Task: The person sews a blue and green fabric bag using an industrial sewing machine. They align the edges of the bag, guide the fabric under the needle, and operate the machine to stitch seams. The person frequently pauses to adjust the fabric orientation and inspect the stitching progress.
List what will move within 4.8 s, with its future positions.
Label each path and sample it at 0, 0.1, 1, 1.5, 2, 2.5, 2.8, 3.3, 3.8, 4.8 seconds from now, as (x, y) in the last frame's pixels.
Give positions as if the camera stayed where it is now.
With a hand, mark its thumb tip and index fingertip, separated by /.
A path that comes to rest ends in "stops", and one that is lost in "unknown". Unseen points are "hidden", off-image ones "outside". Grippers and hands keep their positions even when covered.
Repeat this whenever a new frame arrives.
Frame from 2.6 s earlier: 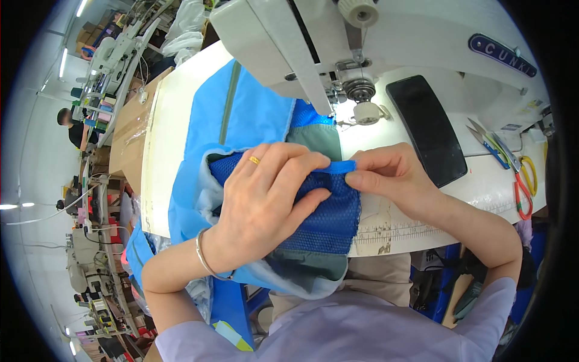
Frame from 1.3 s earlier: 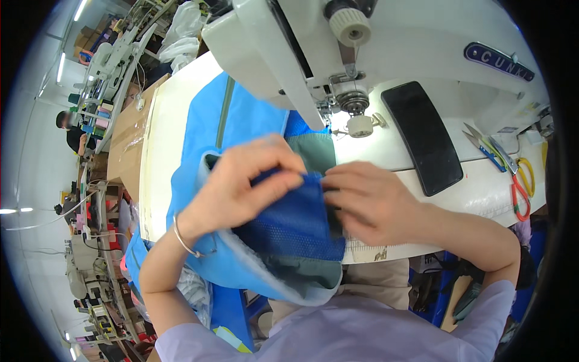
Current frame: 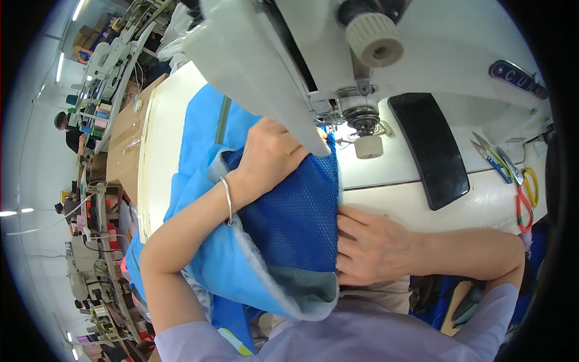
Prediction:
blue and green fabric bag: (258, 204) (257, 203) (255, 196) (258, 197) (258, 201) (257, 194) (250, 192) (250, 207) (253, 211) (262, 201)
left hand: (311, 143)/(314, 133) (307, 148)/(317, 136) (306, 148)/(322, 136) (307, 148)/(319, 137) (309, 151)/(322, 137) (306, 140)/(324, 123) (300, 138)/(317, 123) (271, 294)/(276, 293) (291, 215)/(315, 195) (299, 211)/(320, 201)
right hand: (335, 270)/(340, 252) (336, 262)/(336, 246) (352, 247)/(341, 235) (356, 243)/(346, 233) (356, 246)/(350, 238) (349, 241)/(344, 230) (344, 235)/(332, 222) (323, 289)/(311, 277) (326, 302)/(317, 288) (331, 262)/(328, 238)

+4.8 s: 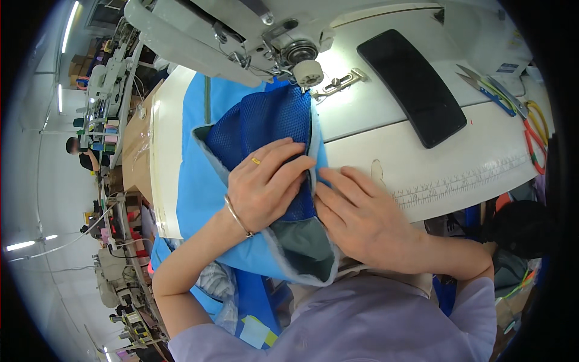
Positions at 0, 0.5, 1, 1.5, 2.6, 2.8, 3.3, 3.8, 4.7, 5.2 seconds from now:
blue and green fabric bag: (252, 167) (249, 171) (247, 165) (246, 172) (244, 147) (241, 150) (242, 158) (240, 157) (232, 125) (229, 122)
left hand: (292, 174)/(309, 158) (299, 178)/(316, 161) (296, 177)/(306, 164) (305, 185)/(320, 170) (291, 125)/(315, 110) (288, 132)/(313, 114) (294, 175)/(314, 151) (288, 173)/(312, 150) (286, 114)/(308, 102) (294, 113)/(314, 97)
right hand: (331, 222)/(323, 197) (336, 221)/(327, 199) (339, 178)/(327, 155) (350, 239)/(340, 218) (349, 172)/(336, 156) (349, 183)/(338, 169) (355, 220)/(348, 207) (348, 214)/(347, 204) (337, 180)/(327, 160) (335, 180)/(329, 159)

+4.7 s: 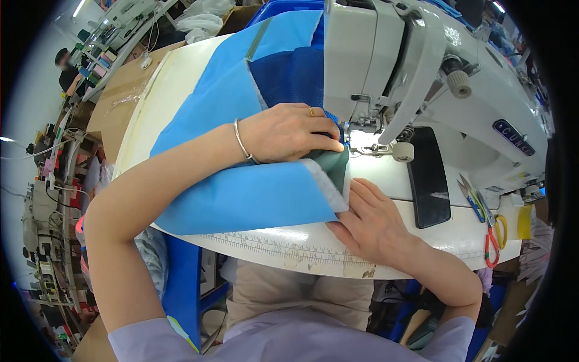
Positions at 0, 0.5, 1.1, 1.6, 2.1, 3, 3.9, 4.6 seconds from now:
blue and green fabric bag: (258, 131) (256, 126) (257, 123) (247, 127) (152, 231) (253, 197) stops
left hand: (312, 147)/(339, 148) (320, 150)/(345, 146) (313, 142)/(340, 145) (196, 97)/(201, 103) unknown
right hand: (334, 225)/(335, 206) (332, 225)/(336, 205) (334, 224)/(336, 193) (336, 182)/(336, 161) (261, 300)/(248, 279) (296, 271)/(316, 243) (259, 322)/(262, 316) (261, 324)/(266, 318)

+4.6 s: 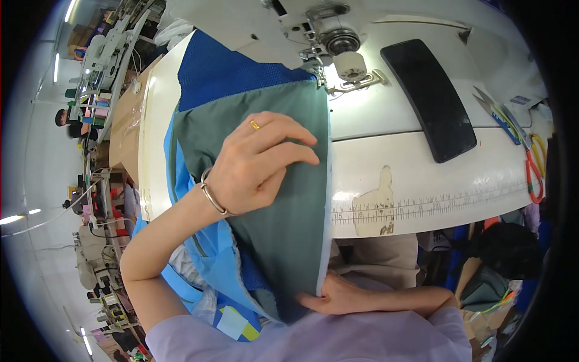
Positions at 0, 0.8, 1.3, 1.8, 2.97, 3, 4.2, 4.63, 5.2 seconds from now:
blue and green fabric bag: (249, 176) (253, 164) (251, 157) (251, 178) (250, 176) (249, 176) (254, 173) (255, 168) (258, 164)
left hand: (276, 169)/(312, 163) (296, 163)/(332, 148) (290, 143)/(331, 126) (314, 219)/(319, 218) (331, 106)/(338, 104) (333, 107)/(336, 105) (334, 142)/(341, 139) (308, 191)/(329, 176) (304, 182)/(332, 167)
right hand: (294, 299)/(301, 291) (312, 292)/(305, 273) (307, 275)/(312, 251) (299, 308)/(288, 294) (306, 299)/(298, 281) (306, 298)/(298, 281) (311, 301)/(304, 279) (313, 300)/(302, 281) (319, 298)/(309, 270)

